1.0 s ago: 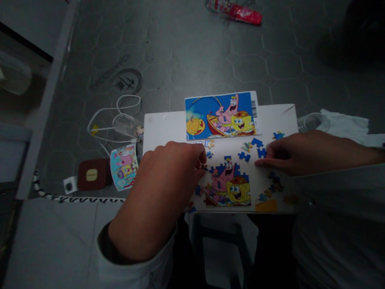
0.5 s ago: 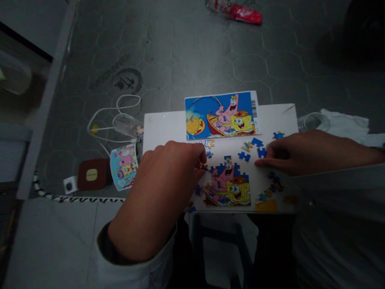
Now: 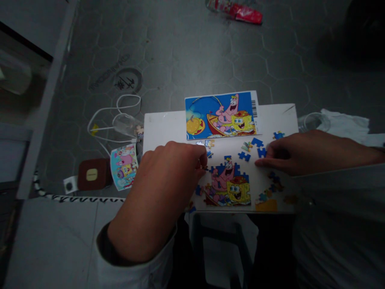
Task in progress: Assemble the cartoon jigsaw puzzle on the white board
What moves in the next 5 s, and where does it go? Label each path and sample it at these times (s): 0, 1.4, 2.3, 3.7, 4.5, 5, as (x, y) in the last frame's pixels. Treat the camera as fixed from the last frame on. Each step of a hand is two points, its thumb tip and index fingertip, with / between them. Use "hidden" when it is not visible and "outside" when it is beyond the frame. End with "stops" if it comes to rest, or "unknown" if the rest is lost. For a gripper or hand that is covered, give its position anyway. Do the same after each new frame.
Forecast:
left hand: (193, 164)/(198, 166) (197, 161)/(201, 160) (205, 167)/(201, 163) (207, 159)/(195, 165) (203, 158)/(196, 163) (201, 157)/(198, 161)

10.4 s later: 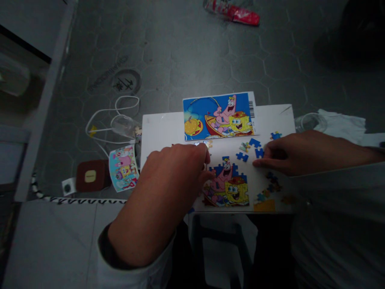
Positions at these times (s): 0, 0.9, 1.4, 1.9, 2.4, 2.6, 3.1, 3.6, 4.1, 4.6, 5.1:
left hand: (200, 170)/(198, 167) (196, 168)/(201, 164) (200, 166)/(201, 162) (199, 164)/(201, 163) (200, 161)/(200, 166) (198, 160)/(199, 166) (204, 164)/(198, 168) (205, 163)/(200, 168) (201, 160)/(196, 167) (197, 157)/(198, 161) (195, 159)/(196, 159)

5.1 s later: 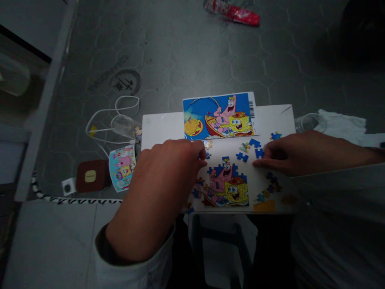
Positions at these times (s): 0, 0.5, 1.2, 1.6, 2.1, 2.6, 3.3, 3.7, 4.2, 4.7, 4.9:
left hand: (195, 159)/(196, 159) (191, 159)/(191, 153) (188, 168)/(189, 166) (189, 172)/(196, 168) (188, 171)/(198, 169) (186, 171)/(196, 173) (186, 169)/(196, 171) (190, 169)/(199, 173) (195, 172)/(204, 177) (201, 174)/(199, 182) (199, 172)/(197, 179)

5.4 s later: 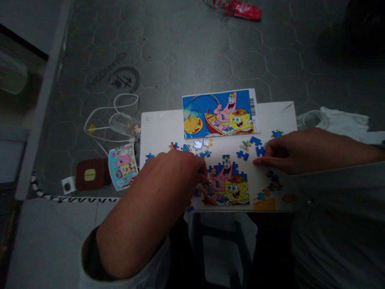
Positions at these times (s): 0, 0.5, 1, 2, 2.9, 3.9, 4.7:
left hand: (189, 173)/(196, 178) (190, 170)/(196, 174) (191, 173)/(193, 177) (194, 169)/(192, 172) (193, 171)/(194, 173) (201, 173)/(197, 175) (201, 163)/(194, 164)

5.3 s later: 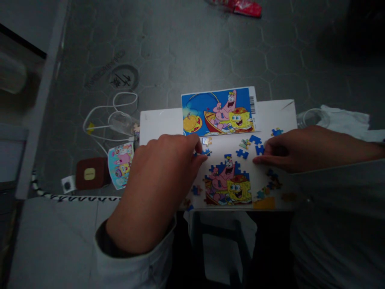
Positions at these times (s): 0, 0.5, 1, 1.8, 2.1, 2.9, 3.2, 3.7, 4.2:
small blue jigsaw piece: (207, 153) (209, 155) (212, 159) (212, 164) stops
left hand: (196, 155)/(192, 154) (194, 158)/(195, 157) (196, 155)/(196, 159) (196, 160)/(199, 160) (196, 159)/(202, 160) (200, 160)/(203, 162) (199, 158)/(200, 156) (199, 159)/(202, 159) (199, 160)/(201, 160)

